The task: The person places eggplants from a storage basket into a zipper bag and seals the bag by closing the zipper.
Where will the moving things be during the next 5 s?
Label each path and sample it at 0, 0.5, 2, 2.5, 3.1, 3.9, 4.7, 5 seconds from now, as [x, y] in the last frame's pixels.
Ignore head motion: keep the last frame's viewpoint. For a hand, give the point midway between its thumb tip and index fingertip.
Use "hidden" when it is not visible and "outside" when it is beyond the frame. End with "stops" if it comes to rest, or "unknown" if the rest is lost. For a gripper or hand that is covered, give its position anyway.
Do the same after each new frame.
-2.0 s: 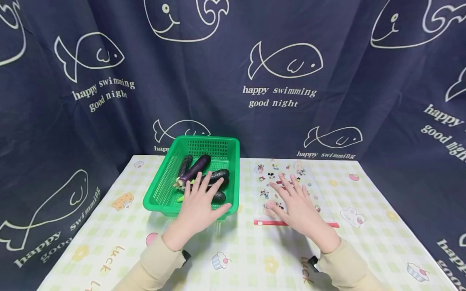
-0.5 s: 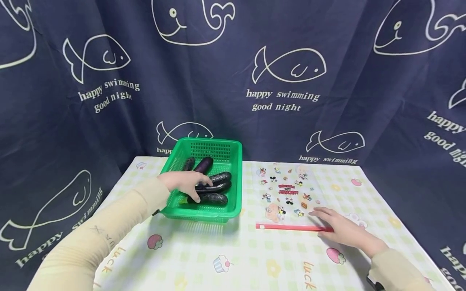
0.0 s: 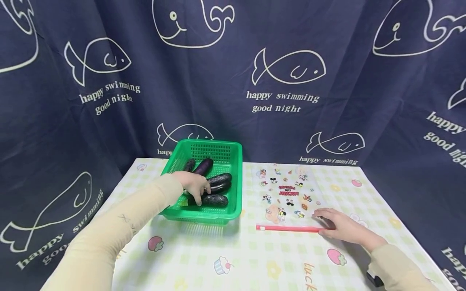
dark bumpy eggplant: [210, 200] [210, 201] [206, 190] [206, 177] [208, 174] [227, 172] [258, 193] [266, 197]
left hand: [210, 200] [210, 205] [207, 191] [204, 179] [204, 178] [225, 177] [258, 197] [264, 201]
right hand: [320, 226] [324, 224] [327, 226] [326, 224] [324, 219] [324, 215] [325, 212] [324, 209]

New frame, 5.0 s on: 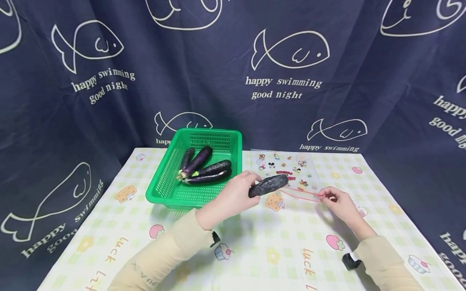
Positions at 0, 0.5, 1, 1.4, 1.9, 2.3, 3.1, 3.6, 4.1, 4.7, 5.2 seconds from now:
dark bumpy eggplant: [264, 187] [274, 192] [278, 194] [279, 196] [279, 198] [281, 199] [291, 200] [292, 200] [287, 199] [285, 203] [285, 199]
left hand: [264, 189] [276, 195] [281, 197] [282, 199] [281, 202] [282, 203] [289, 203] [290, 203] [290, 210] [286, 222] [287, 216]

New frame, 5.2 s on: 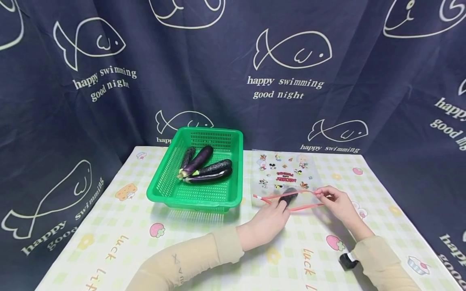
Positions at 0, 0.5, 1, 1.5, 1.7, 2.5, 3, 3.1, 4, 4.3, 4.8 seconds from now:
dark bumpy eggplant: [286, 199] [290, 195] [293, 191] [297, 190] stops
left hand: [288, 216] [292, 212] [297, 209] [302, 208] [303, 209] [305, 210] [305, 212] [304, 211] [277, 180] [266, 171] [247, 161]

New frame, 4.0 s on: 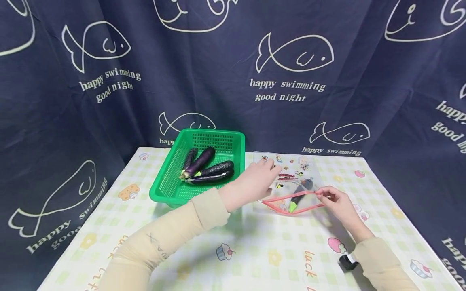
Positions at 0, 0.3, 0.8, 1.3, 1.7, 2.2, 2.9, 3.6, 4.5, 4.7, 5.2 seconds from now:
glossy dark purple eggplant: [210, 179] [210, 179] [210, 179] [210, 179] [210, 179] [221, 176] [222, 175] [222, 169] [226, 159] [227, 157] [231, 153]
left hand: [279, 182] [267, 173] [249, 163] [233, 164] [226, 169] [225, 178] [224, 180] [227, 173] [231, 159] [233, 157] [238, 152]

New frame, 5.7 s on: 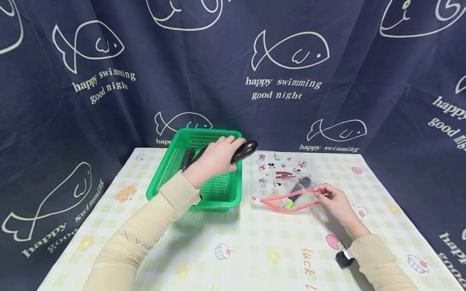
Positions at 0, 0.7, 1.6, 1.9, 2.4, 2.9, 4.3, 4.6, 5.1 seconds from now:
glossy dark purple eggplant: [235, 155] [257, 169] [275, 188] [276, 192] [283, 198] [285, 202] [283, 203] stops
left hand: [245, 153] [265, 168] [284, 189] [285, 195] [292, 202] [292, 203] [295, 207] [293, 207] [284, 210]

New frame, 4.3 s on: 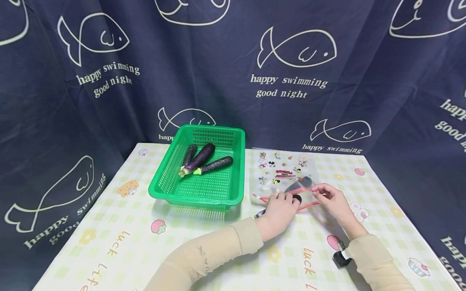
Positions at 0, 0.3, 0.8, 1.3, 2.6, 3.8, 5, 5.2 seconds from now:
left hand: [297, 206] [295, 206] [286, 209] [278, 218] [278, 213] [281, 207] [284, 211] [286, 209]

